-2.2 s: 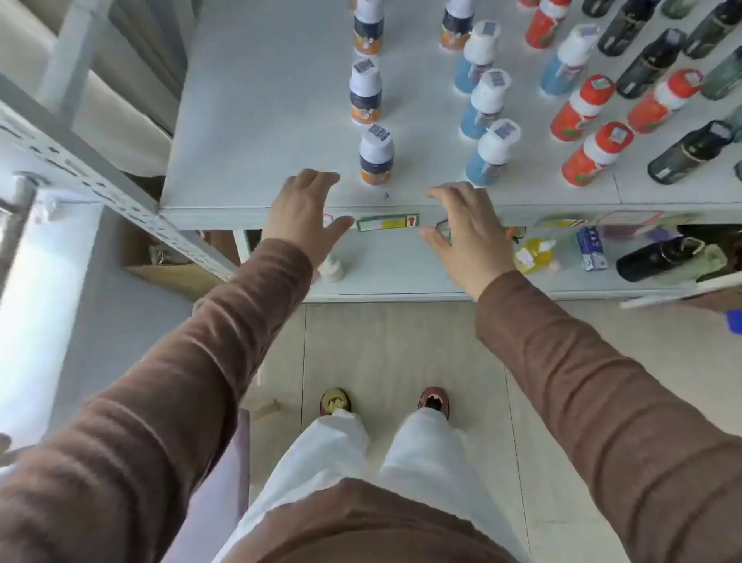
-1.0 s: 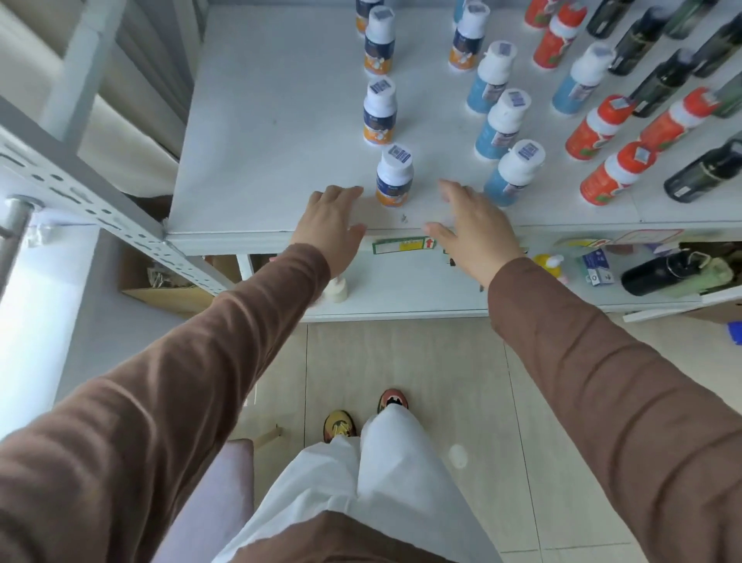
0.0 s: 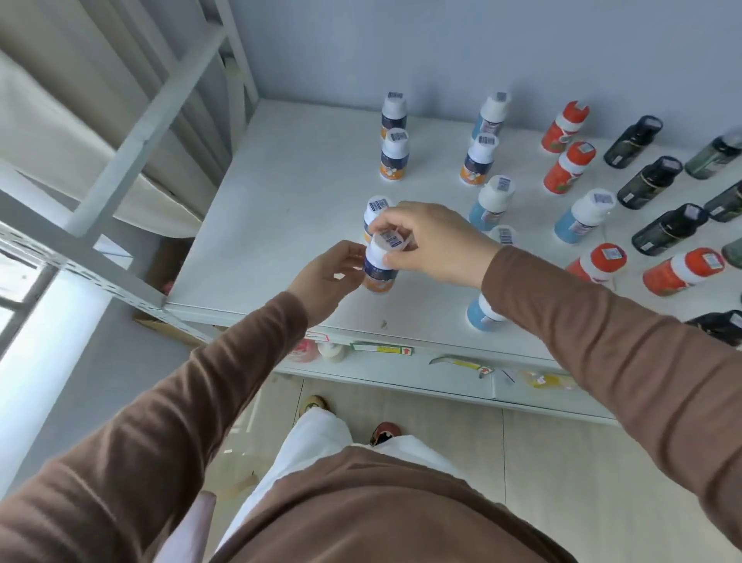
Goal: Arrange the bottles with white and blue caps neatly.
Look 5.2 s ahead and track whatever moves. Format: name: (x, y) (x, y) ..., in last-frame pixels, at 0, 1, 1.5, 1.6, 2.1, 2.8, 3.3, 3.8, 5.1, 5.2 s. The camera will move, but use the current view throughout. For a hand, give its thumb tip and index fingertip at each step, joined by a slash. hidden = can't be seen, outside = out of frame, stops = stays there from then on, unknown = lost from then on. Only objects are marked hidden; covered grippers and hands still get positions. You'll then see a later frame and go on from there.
white bottle with navy and orange label: (381, 261) (377, 283) stops
white bottle with navy and orange label: (376, 216) (384, 211) (394, 190) (394, 200) (385, 234) stops
white bottle with navy and orange label: (394, 154) (394, 154) (394, 154) (394, 154) (394, 154) (392, 144) (397, 133) (389, 193) stops
white bottle with navy and orange label: (394, 113) (394, 113) (394, 113) (394, 113) (394, 113) (394, 113) (394, 113) (394, 113) (399, 112) (398, 129)
left hand: (360, 274)/(371, 261) (360, 216)/(374, 214) (375, 187)/(386, 188) (376, 208)/(386, 195) (359, 215)/(365, 195) (375, 135)/(381, 143) (382, 126)/(390, 138) (368, 179)/(371, 164) (387, 110)/(389, 113) (380, 136)/(384, 130)
right hand: (386, 255)/(374, 233) (384, 201)/(380, 186) (385, 169)/(395, 161) (391, 188)/(390, 171) (386, 233)/(374, 208) (396, 118)/(398, 114) (391, 106)/(401, 100) (387, 187)/(380, 172) (396, 90)/(401, 83) (399, 116)/(394, 102)

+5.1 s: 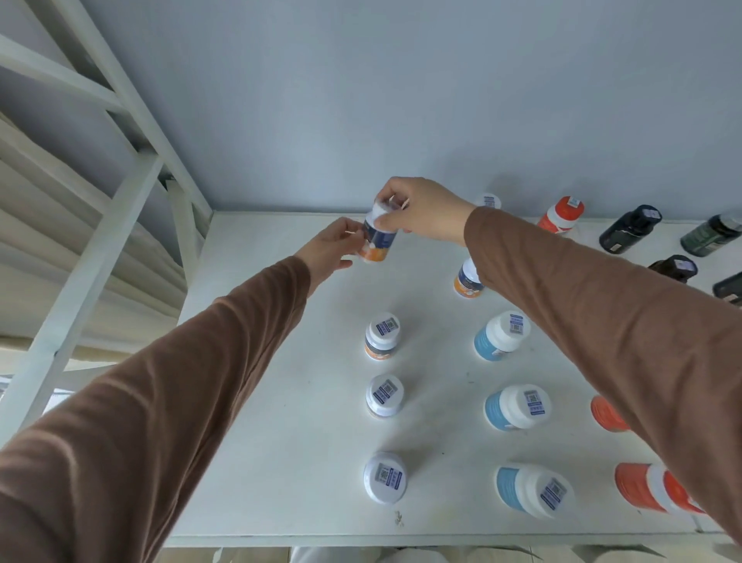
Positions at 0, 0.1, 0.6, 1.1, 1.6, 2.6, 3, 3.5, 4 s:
white bottle with navy and orange label: (379, 232) (380, 248) (383, 272) stops
white bottle with light blue label: (532, 489) (532, 489) (532, 489) (532, 489) (532, 489) (532, 489) (532, 489) (557, 481) (549, 495)
left hand: (367, 238)/(369, 239) (360, 262)/(364, 252) (357, 290)/(356, 273) (423, 401)/(421, 360) outside/(479, 530) (478, 547)/(457, 500) (479, 526)/(472, 477) (525, 487)/(555, 492) (521, 510)/(517, 481)
right hand: (376, 221)/(379, 207) (381, 246)/(373, 226) (389, 272)/(385, 235) (506, 399)/(494, 366) outside/(579, 562) (533, 546)/(542, 518) (576, 528)/(581, 487) (585, 482)/(579, 452) (569, 514)/(536, 474)

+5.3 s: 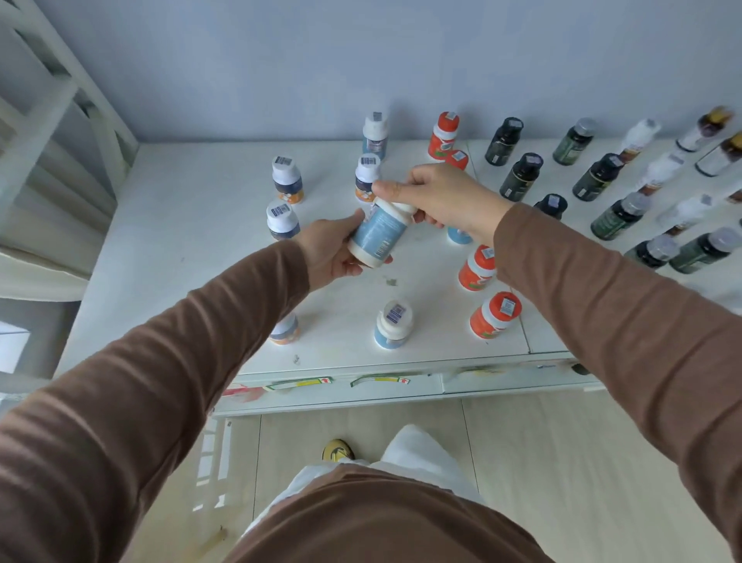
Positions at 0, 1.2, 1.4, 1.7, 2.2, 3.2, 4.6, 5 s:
white bottle with navy and orange label: (368, 176) (368, 176) (368, 176) (368, 176) (368, 176) (378, 142) (286, 141) (287, 144)
white bottle with light blue label: (380, 230) (394, 271) stops
white bottle with light blue label: hidden (382, 219) (377, 189) (377, 173) (386, 210) (385, 225) stops
left hand: (363, 212)/(382, 231) (352, 223)/(357, 211) (360, 179)/(371, 195) (362, 160)/(390, 190) (367, 213)/(370, 210) (359, 133)/(379, 158) (265, 138)/(264, 133) (279, 126)/(281, 119)
right hand: (372, 183)/(408, 201) (388, 214)/(372, 194) (377, 165)/(385, 161) (374, 119)/(406, 140) (385, 207)/(377, 186) (380, 108)/(382, 120) (284, 134)/(277, 119) (317, 114)/(305, 99)

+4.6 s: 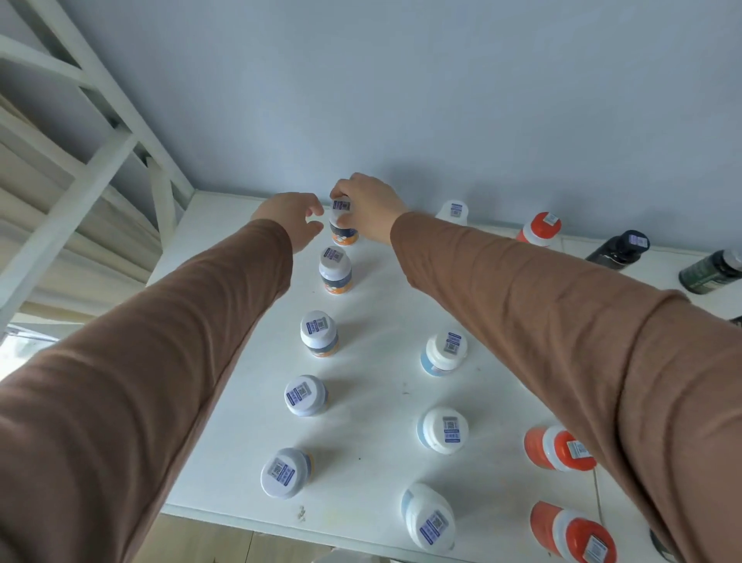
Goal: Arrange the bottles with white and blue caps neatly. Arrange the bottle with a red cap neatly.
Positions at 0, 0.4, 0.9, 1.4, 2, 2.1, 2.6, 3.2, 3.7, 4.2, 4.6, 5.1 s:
white bottle with light blue label: (452, 212) (452, 212) (447, 232) (463, 231) (468, 254) (466, 263) (447, 286) stops
left hand: (319, 221)/(319, 212) (335, 218)/(340, 206) (419, 253)/(416, 236) (443, 212)/(458, 232) (455, 248)/(463, 248) (456, 271)/(459, 259) (420, 304)/(417, 282) (507, 483)/(506, 431) outside/(494, 546) outside/(493, 527) outside/(490, 523) (556, 553)/(558, 542)
right hand: (341, 217)/(336, 195) (383, 207)/(372, 185) (467, 231)/(439, 208) (473, 193)/(480, 201) (473, 234)/(474, 225) (466, 262)/(466, 239) (447, 290)/(441, 255) (587, 477)/(581, 427) outside outside/(571, 552) outside/(579, 557) (601, 561)/(588, 509)

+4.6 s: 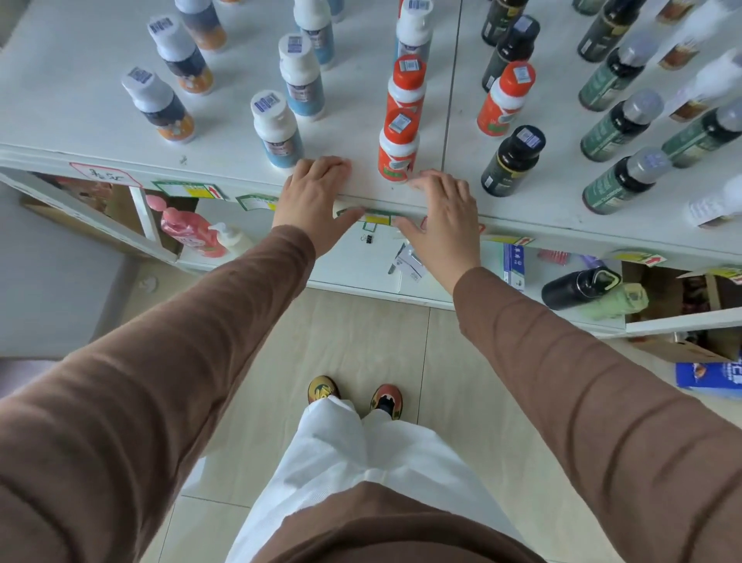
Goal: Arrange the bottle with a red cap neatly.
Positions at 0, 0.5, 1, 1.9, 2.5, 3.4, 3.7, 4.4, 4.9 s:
white bottle with light blue label: (414, 28) (414, 28) (414, 28) (414, 28) (414, 28) (414, 28) (412, 29) outside outside
red-capped bottle with red label: (398, 144) (398, 138) (405, 130) (401, 144) stops
red-capped bottle with red label: (406, 84) (406, 84) (406, 84) (406, 91) (406, 6) (403, 89) stops
left hand: (358, 206)/(346, 166) (377, 142)/(389, 154) (385, 135)/(394, 141) (366, 72)/(374, 59) outside/(405, 32) (381, 11)/outside (379, 4)/outside outside outside
right hand: (398, 219)/(415, 187) (399, 117)/(402, 96) (404, 99)/(411, 86) (415, 90)/(393, 64) outside (418, 1)/outside (416, 14)/outside outside outside

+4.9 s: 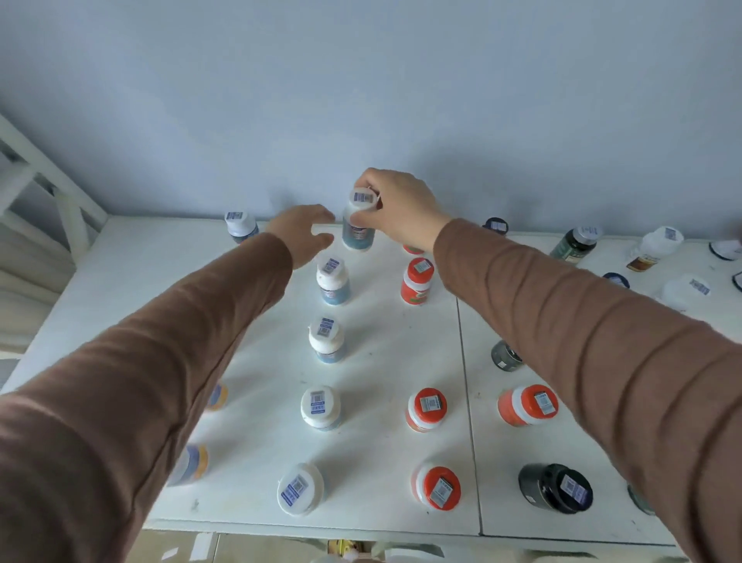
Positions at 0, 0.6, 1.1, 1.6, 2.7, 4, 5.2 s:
white bottle with light blue label: (361, 218) (337, 231) stops
red-capped bottle with red label: (417, 280) (417, 280) (416, 283) (433, 278) (424, 339) (426, 345) (426, 345)
red-capped bottle with red label: (413, 248) (413, 248) (413, 248) (413, 248) (413, 248) (436, 230) (447, 323)
left hand: (329, 235)/(332, 218) (312, 247)/(313, 232) (386, 275)/(390, 261) (410, 262)/(437, 300) (404, 334)/(404, 312) (417, 220)/(453, 254) (451, 358)/(448, 328)
right hand: (353, 218)/(359, 198) (332, 234)/(338, 202) (422, 286)/(406, 264) (447, 238)/(461, 261) (417, 349)/(413, 319) (437, 187)/(447, 214) (497, 330)/(489, 305)

